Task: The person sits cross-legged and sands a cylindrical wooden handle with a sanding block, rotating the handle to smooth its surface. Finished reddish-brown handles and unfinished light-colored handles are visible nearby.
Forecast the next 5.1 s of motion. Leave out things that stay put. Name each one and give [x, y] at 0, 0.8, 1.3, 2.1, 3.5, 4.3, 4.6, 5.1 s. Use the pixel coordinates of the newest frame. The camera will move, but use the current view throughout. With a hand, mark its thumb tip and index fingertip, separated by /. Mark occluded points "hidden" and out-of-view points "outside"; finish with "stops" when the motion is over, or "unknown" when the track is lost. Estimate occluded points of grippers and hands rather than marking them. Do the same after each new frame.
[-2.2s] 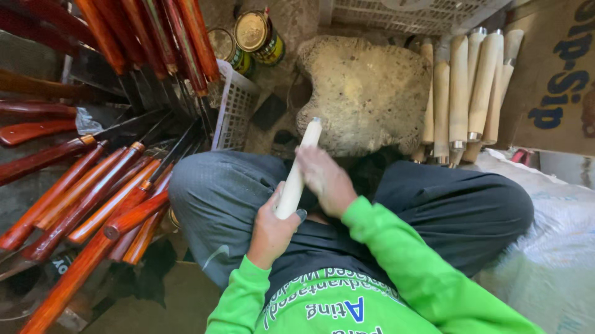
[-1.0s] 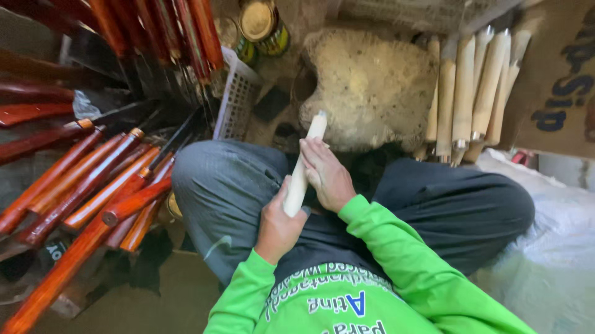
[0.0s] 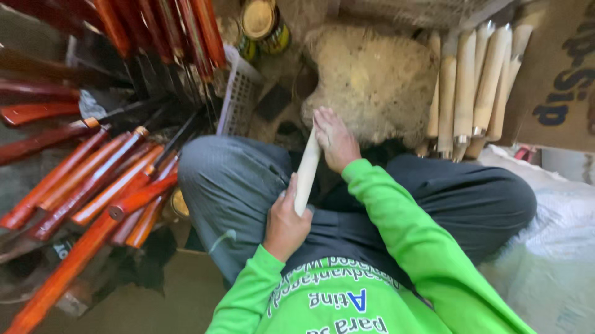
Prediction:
left hand: [306, 209]/[292, 172] [307, 203]/[290, 171] [308, 199]/[306, 174] [302, 192]/[302, 171] [307, 206]/[291, 174] [306, 205]/[292, 174] [307, 203]/[292, 170] [304, 199]/[300, 170]
right hand: [314, 142]/[310, 119] [314, 138]/[307, 112] [317, 113]/[309, 90] [311, 160]/[302, 135] [313, 142]/[304, 118] [315, 141]/[311, 115] [310, 143]/[303, 121] [311, 136]/[307, 113]

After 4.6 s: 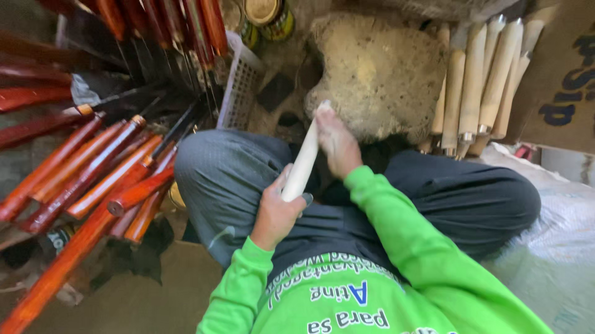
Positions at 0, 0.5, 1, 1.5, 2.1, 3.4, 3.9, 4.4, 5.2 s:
left hand: [308, 197]/[293, 164] [306, 194]/[302, 164] [307, 192]/[305, 168] [303, 187]/[293, 162] [300, 201]/[287, 168] [303, 198]/[288, 171] [302, 197]/[288, 169] stops
right hand: [313, 137]/[307, 114] [315, 129]/[310, 105] [311, 135]/[306, 109] [307, 111]/[301, 84] [305, 183]/[294, 144] [304, 167]/[298, 138] [302, 156]/[295, 138] [307, 133]/[303, 103] [312, 129]/[308, 104]

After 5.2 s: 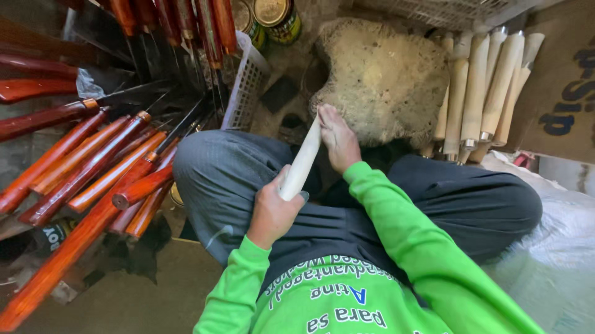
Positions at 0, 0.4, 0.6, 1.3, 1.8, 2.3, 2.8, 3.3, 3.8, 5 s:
left hand: [303, 193]/[289, 166] [302, 194]/[295, 169] [303, 192]/[291, 165] [307, 188]/[309, 167] [305, 190]/[306, 167] [302, 187]/[305, 173] [298, 186]/[304, 170] [296, 183]/[303, 169] [297, 184]/[306, 170] [279, 179]/[293, 178]
right hand: [317, 130]/[313, 106] [317, 133]/[315, 105] [294, 167]/[295, 135] [308, 157]/[299, 132] [310, 147]/[303, 122] [319, 133]/[317, 106] [321, 131]/[316, 115] [305, 159]/[298, 130] [313, 148]/[308, 124] [310, 146]/[311, 117]

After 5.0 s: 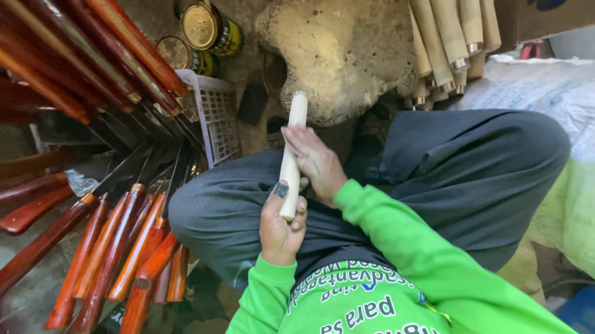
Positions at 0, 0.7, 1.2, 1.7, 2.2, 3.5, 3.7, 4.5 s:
pale cylindrical wooden handle: [292, 158] [291, 152] [288, 141] [280, 123] [282, 120] [285, 130] [286, 129] [270, 127]
left hand: [279, 186]/[293, 179] [279, 172]/[293, 163] [265, 141]/[275, 132] [237, 106]/[227, 84] [242, 100]/[237, 80] [256, 140]/[248, 123] [252, 139]/[244, 124] [226, 130]/[219, 114]
right hand: [291, 143]/[279, 115] [293, 116]/[283, 92] [292, 125]/[278, 100] [297, 105]/[284, 79] [304, 101]/[293, 80] [294, 113]/[280, 93] [298, 109]/[286, 86] [296, 94]/[289, 61]

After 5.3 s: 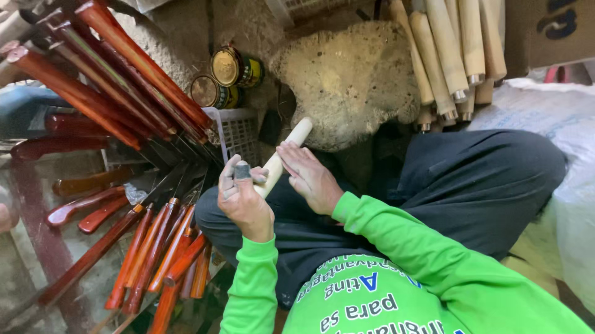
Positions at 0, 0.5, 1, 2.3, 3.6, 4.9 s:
left hand: [242, 165]/[239, 155] [225, 176]/[230, 175] [263, 178]/[257, 166] [251, 180]/[247, 170] [221, 180]/[231, 171] [225, 182]/[232, 173]
right hand: [290, 167]/[276, 135] [278, 155]/[264, 126] [281, 161]/[267, 132] [282, 158]/[273, 138] [286, 147]/[282, 133] [268, 164]/[255, 138]

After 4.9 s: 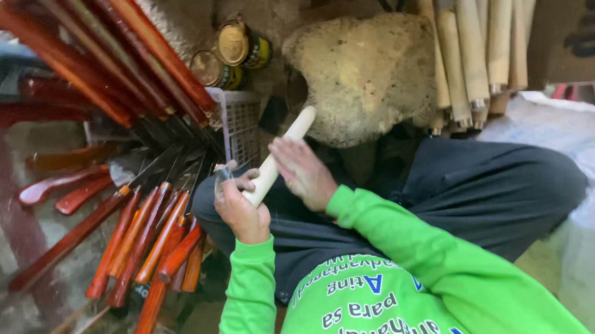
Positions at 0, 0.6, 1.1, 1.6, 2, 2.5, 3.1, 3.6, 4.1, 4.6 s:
pale cylindrical wooden handle: [278, 157] [286, 157] [283, 157] [301, 161] [301, 165] [299, 166] [308, 157] [307, 162] [302, 162] [301, 158]
left hand: [226, 171]/[233, 161] [257, 178]/[255, 164] [250, 177]/[248, 165] [263, 174]/[261, 164] [259, 179]/[262, 167] [251, 179]/[260, 169] [274, 181]/[274, 169] [274, 177]/[276, 166] [256, 175]/[262, 168] [253, 176]/[259, 169]
right hand: [277, 157]/[264, 128] [282, 152]/[270, 123] [280, 151]/[269, 126] [326, 134]/[316, 98] [305, 155]/[294, 129] [314, 142]/[304, 110] [309, 168]/[294, 139] [312, 150]/[305, 131] [311, 150]/[303, 122] [303, 158]/[293, 132]

